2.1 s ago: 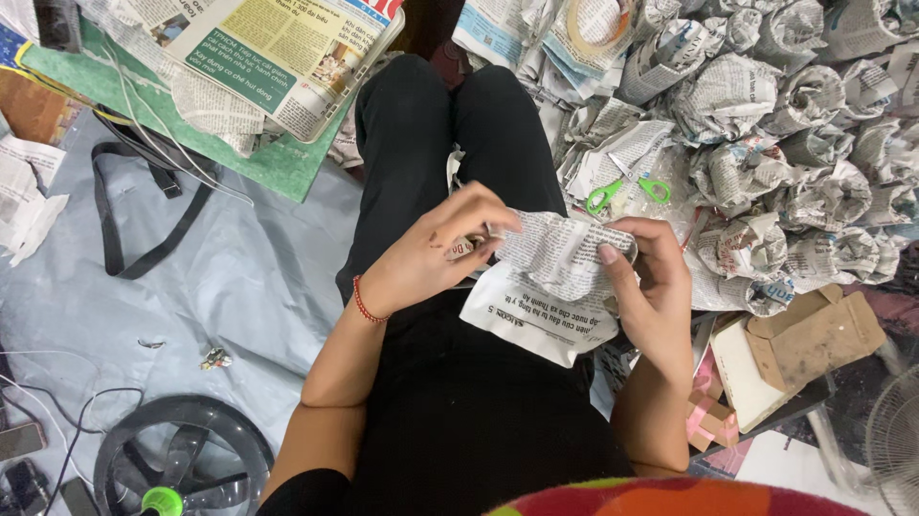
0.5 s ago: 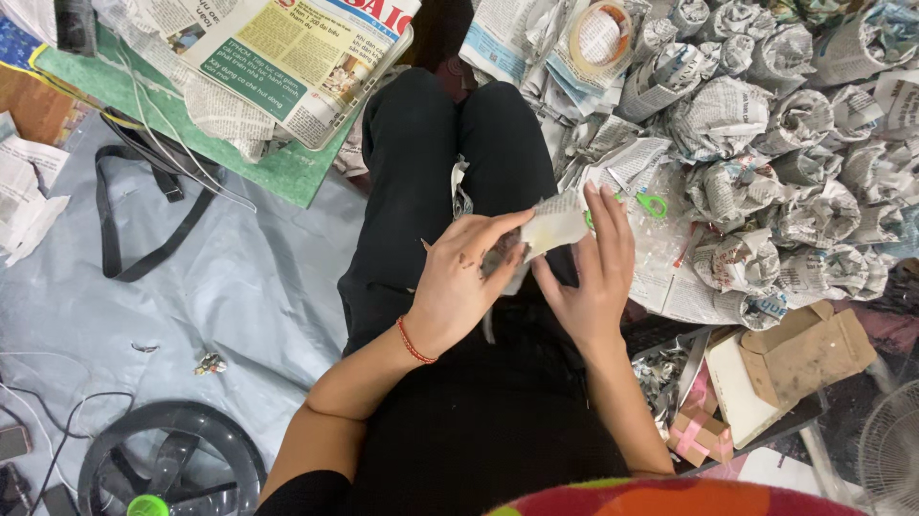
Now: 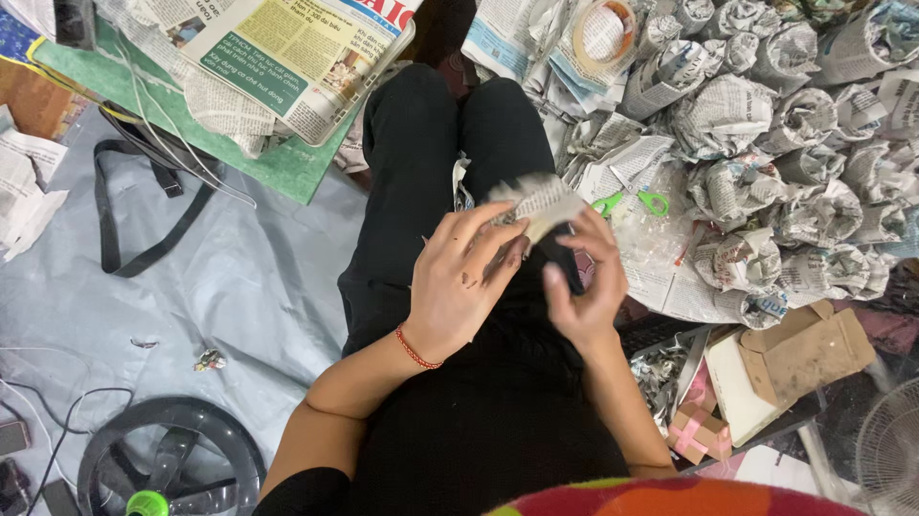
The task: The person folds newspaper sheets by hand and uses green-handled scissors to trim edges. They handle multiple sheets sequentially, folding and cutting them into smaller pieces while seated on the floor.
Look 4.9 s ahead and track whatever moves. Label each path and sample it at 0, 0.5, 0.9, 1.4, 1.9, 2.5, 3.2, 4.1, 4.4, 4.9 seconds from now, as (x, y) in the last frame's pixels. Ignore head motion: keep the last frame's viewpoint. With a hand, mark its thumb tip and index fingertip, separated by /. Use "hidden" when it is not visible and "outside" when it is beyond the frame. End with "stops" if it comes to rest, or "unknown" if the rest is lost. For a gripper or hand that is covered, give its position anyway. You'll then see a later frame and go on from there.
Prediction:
newspaper sheet with blue headline: (531, 215) (511, 208) (512, 259) (519, 269) (485, 255) (477, 261) (477, 271) (512, 182) (512, 200) (548, 224)
left hand: (521, 248)/(518, 225) (527, 255)/(527, 232) (523, 247)/(529, 214) (536, 268)/(538, 247) (535, 264)/(553, 227) (543, 269)/(540, 249) (528, 272)/(530, 258) (528, 264)/(517, 183) (510, 270)/(530, 242) (515, 287)/(519, 274)
right hand: (544, 259)/(566, 235) (550, 243)/(561, 236) (559, 249)/(563, 232) (548, 248)/(568, 235) (552, 247)/(563, 242) (560, 253)/(569, 243) (560, 257)/(562, 249) (590, 249)/(592, 240) (562, 261)/(580, 216) (588, 223)/(587, 207)

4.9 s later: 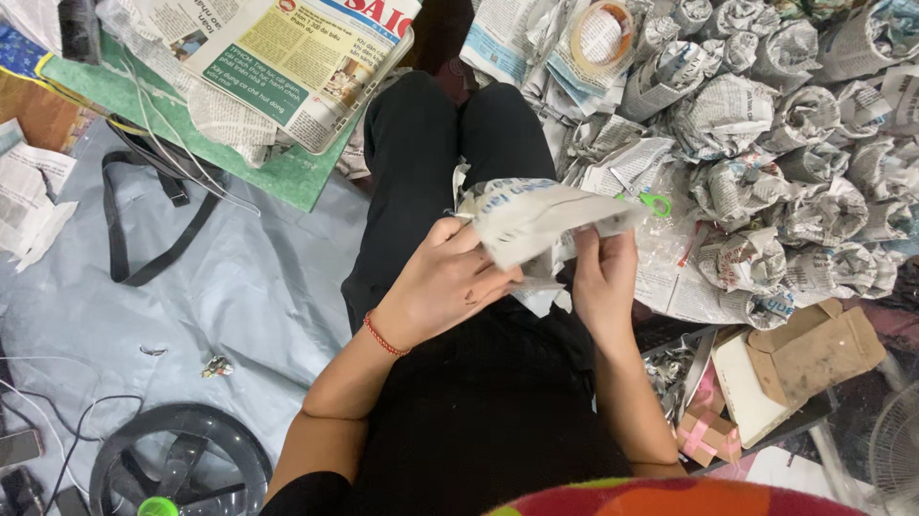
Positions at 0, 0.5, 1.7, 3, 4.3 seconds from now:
newspaper sheet with blue headline: (543, 226) (550, 244) (579, 279) (551, 256) (501, 206)
left hand: (511, 290)/(515, 276) (522, 290)/(538, 284) (515, 291)/(522, 286) (523, 299)/(528, 271) (549, 272)/(544, 234)
right hand: (584, 224)/(583, 209) (561, 268)/(565, 233) (585, 240)/(586, 223) (562, 247)/(581, 208) (591, 259)/(589, 197)

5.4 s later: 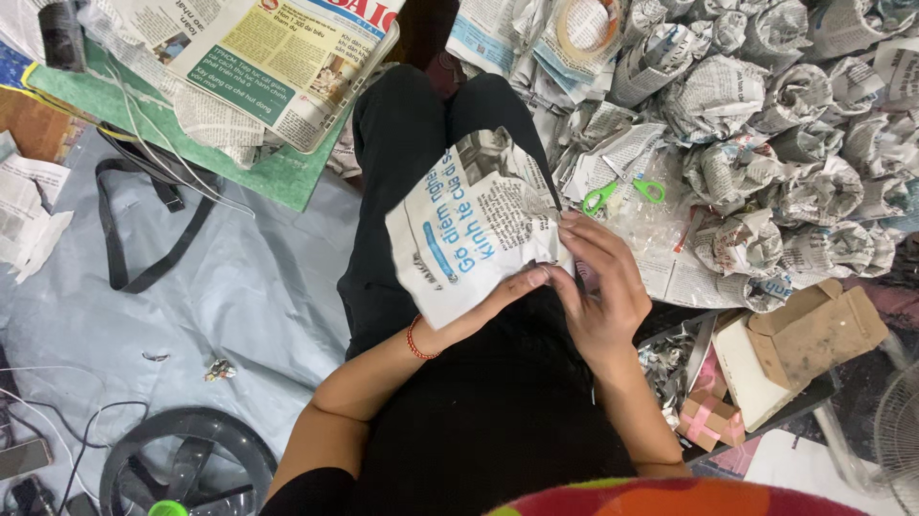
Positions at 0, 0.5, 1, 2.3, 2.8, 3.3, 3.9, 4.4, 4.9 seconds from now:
newspaper sheet with blue headline: (477, 226) (468, 231) (509, 187) (514, 185) (496, 215) (514, 268) (501, 238) (507, 284) (501, 293)
left hand: (541, 277)/(547, 247) (538, 269)/(543, 236) (492, 245)/(469, 193) (487, 226)/(489, 184) (494, 238)/(495, 223) (532, 273)/(528, 262) (530, 294)/(529, 276) (528, 302)/(524, 278) (528, 287)/(525, 265)
right hand: (537, 262)/(567, 235) (565, 250)/(571, 230) (584, 237)/(585, 237) (570, 248)/(632, 237) (550, 217)/(561, 226) (540, 255)/(546, 256) (532, 269)/(556, 275) (522, 285)/(555, 268) (529, 274)/(546, 262)

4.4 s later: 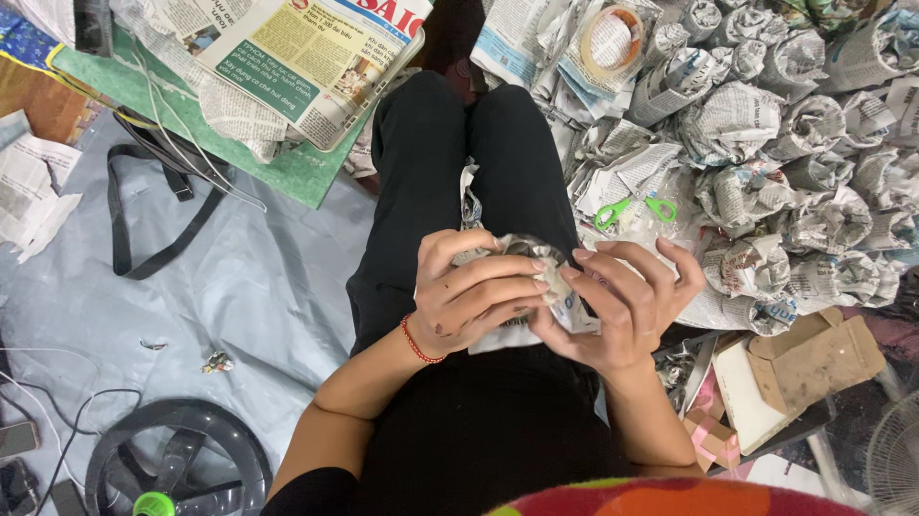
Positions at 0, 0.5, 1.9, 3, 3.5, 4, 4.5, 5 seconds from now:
newspaper sheet with blue headline: (524, 291) (518, 300) (517, 294) (514, 311) (508, 311) (517, 301) (528, 274) (537, 248)
left hand: (543, 309)/(542, 286) (545, 295)/(543, 273) (543, 314)/(542, 267) (534, 267)/(533, 246) (533, 281)/(535, 253) (529, 284)/(541, 241) (527, 250)/(526, 237) (540, 290)/(550, 286)
right hand: (537, 293)/(573, 277) (546, 282)/(565, 271) (547, 273)/(564, 277) (558, 263)/(564, 250) (538, 271)/(550, 258) (555, 253)/(560, 248) (547, 266)/(556, 225) (559, 282)/(591, 278)

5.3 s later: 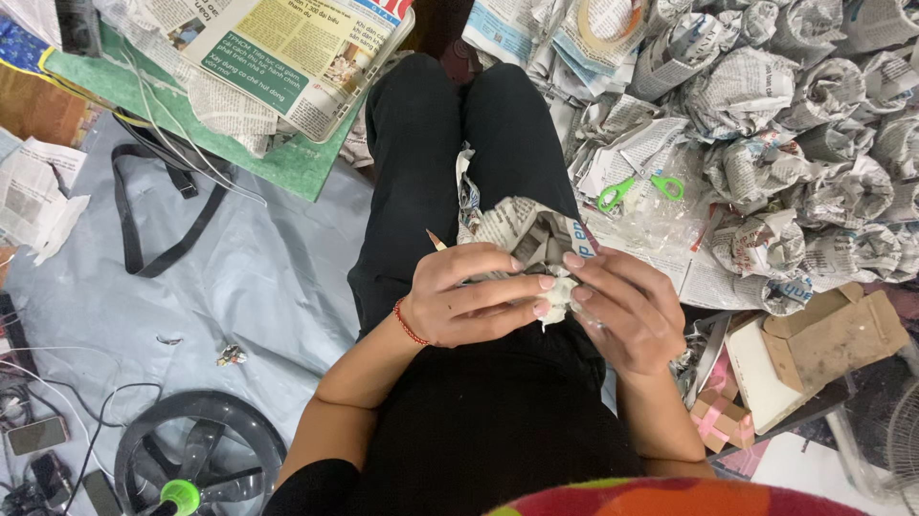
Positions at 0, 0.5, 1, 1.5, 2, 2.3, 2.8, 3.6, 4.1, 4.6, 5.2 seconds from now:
newspaper sheet with blue headline: (531, 251) (536, 252) (554, 229) (555, 228) (554, 236) (551, 240) (550, 240) (550, 274) (528, 285) (533, 269) (543, 258)
left hand: (544, 304)/(547, 305) (540, 306)/(542, 318) (559, 308)/(566, 281) (544, 286)/(561, 268) (545, 285)/(558, 275) (550, 294)/(551, 261) (543, 290)/(555, 272) (536, 259)/(547, 241) (521, 241)/(520, 239) (549, 255)/(538, 182) (552, 254)/(533, 184)
right hand: (558, 285)/(582, 283) (568, 299)/(595, 293) (581, 289)/(597, 285) (585, 257)/(582, 245) (571, 257)/(575, 246) (566, 263)/(576, 254) (571, 262)/(574, 257) (570, 271)/(583, 251) (565, 268)/(570, 251) (592, 243)/(590, 235) (568, 250)/(583, 234)

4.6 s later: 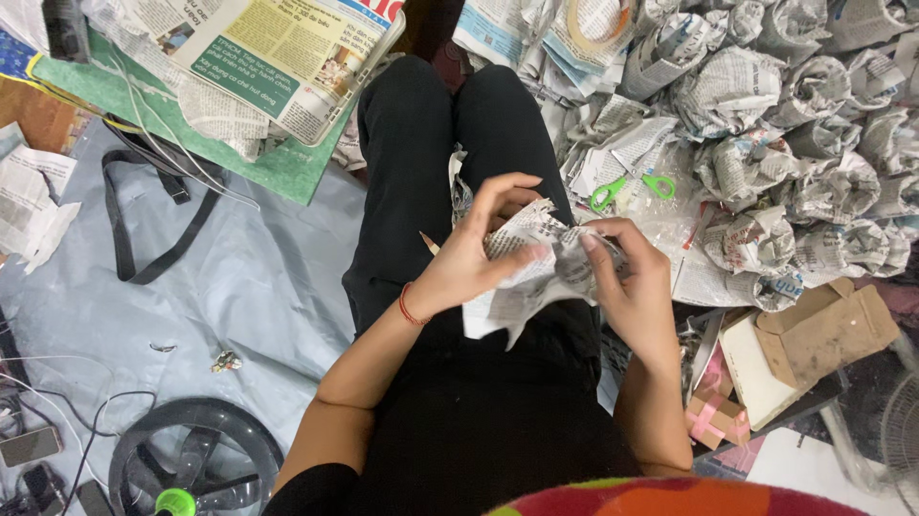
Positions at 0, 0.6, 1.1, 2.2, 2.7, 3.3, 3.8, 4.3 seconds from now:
left hand: (544, 255)/(532, 183) (547, 255)/(527, 185) (539, 252)/(543, 187) (542, 250)/(565, 227) (540, 240)/(551, 219) (516, 227)/(533, 209) (512, 225)/(531, 210) (485, 199)/(483, 160)
right hand: (587, 243)/(586, 235) (563, 250)/(577, 234) (556, 263)/(575, 240) (553, 273)/(575, 244) (554, 265)/(581, 246) (585, 259)/(548, 234) (587, 249)/(564, 237) (604, 237)/(607, 226)

